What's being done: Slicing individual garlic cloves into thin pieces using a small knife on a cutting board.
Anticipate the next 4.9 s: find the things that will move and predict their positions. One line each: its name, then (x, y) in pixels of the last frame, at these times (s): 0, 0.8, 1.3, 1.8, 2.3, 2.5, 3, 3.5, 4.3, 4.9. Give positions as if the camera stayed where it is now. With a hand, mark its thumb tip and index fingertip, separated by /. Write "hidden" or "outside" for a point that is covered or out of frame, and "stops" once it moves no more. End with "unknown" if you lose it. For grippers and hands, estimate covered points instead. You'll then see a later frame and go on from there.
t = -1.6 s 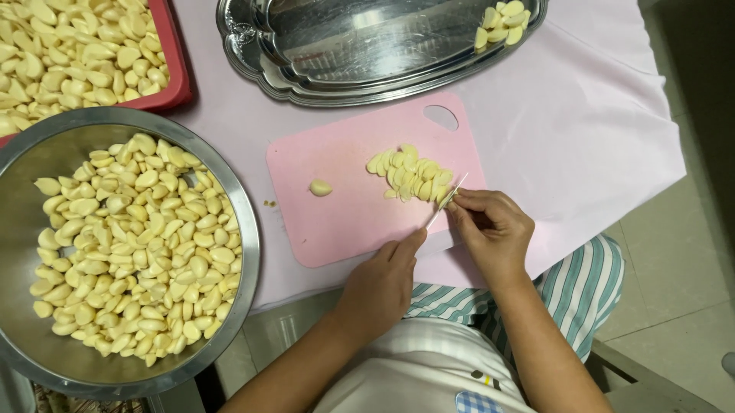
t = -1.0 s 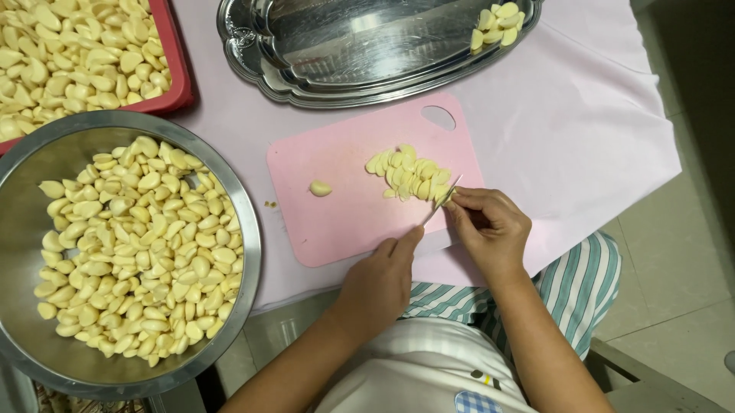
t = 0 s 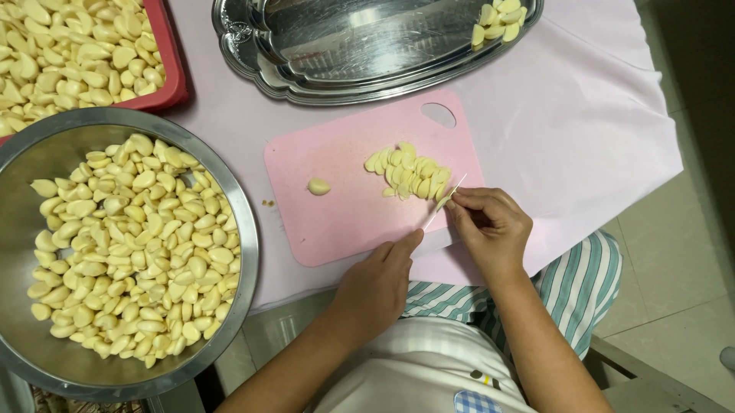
left hand: (405, 267)/(418, 234) (409, 262)/(420, 230) (404, 257)/(415, 227) (404, 268)/(416, 236) (411, 258)/(424, 229) (413, 255)/(425, 226) (418, 254)/(429, 221) (405, 258)/(417, 227) (406, 266)/(419, 237) (418, 252)/(428, 222)

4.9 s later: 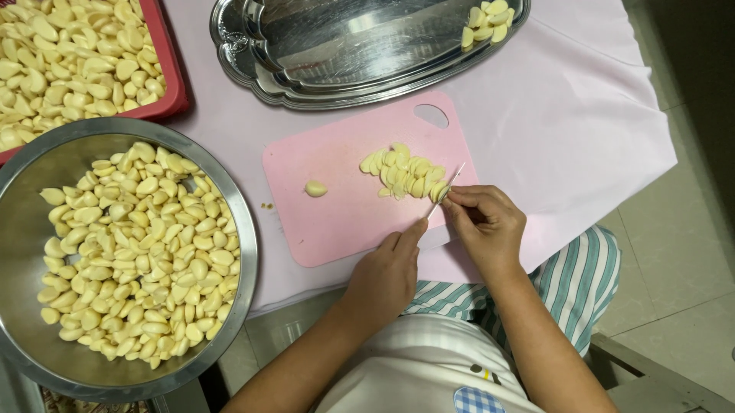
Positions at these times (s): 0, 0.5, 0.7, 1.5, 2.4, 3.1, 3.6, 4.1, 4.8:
small knife with dark handle: (433, 206) (421, 213) (429, 213) (426, 214) (421, 217) (427, 218) (429, 215) (432, 210) (438, 199)
left hand: (414, 249)/(423, 221) (402, 251)/(412, 222) (406, 261)/(417, 230) (404, 264)/(413, 231) (400, 267)/(406, 233) (403, 267)/(413, 235) (406, 260)/(419, 230) (411, 255)/(422, 226) (422, 240)/(429, 211)

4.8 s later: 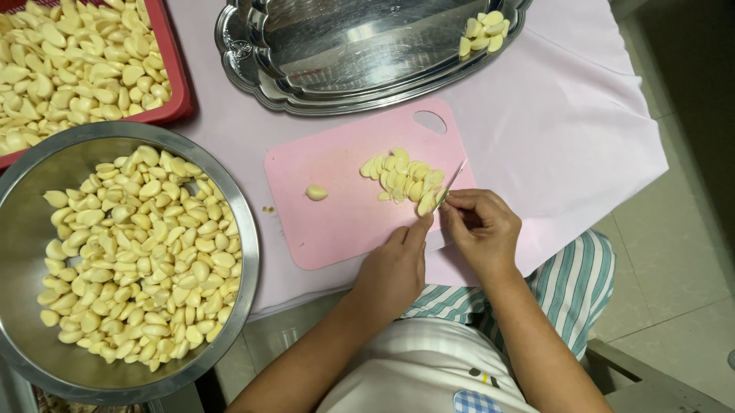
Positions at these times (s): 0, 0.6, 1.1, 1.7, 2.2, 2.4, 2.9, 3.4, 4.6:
small knife with dark handle: (436, 203) (422, 211) (409, 204) (404, 212) (410, 212) (423, 216) (402, 215) (419, 221) (422, 225)
peeled garlic clove: (443, 198) (436, 195) (442, 198) (497, 48) (495, 42) stops
peeled garlic clove: (316, 193) (316, 193) (316, 193) (316, 193) (316, 193) (317, 193) (460, 189) (444, 203) (444, 208)
left hand: (420, 243)/(428, 215) (399, 251)/(410, 223) (385, 234)/(400, 203) (383, 245)/(397, 220) (387, 243)/(397, 222) (392, 258)/(400, 248) (377, 241)/(393, 221) (401, 255)/(411, 227) (400, 271)/(410, 242)
right hand: (446, 203)/(447, 200) (439, 205)/(441, 199) (434, 205)/(440, 189) (492, 51)/(507, 33) (315, 190)/(302, 175) (306, 201)/(295, 190) (466, 202)/(460, 174) (439, 212)/(449, 198) (441, 214)/(450, 202)

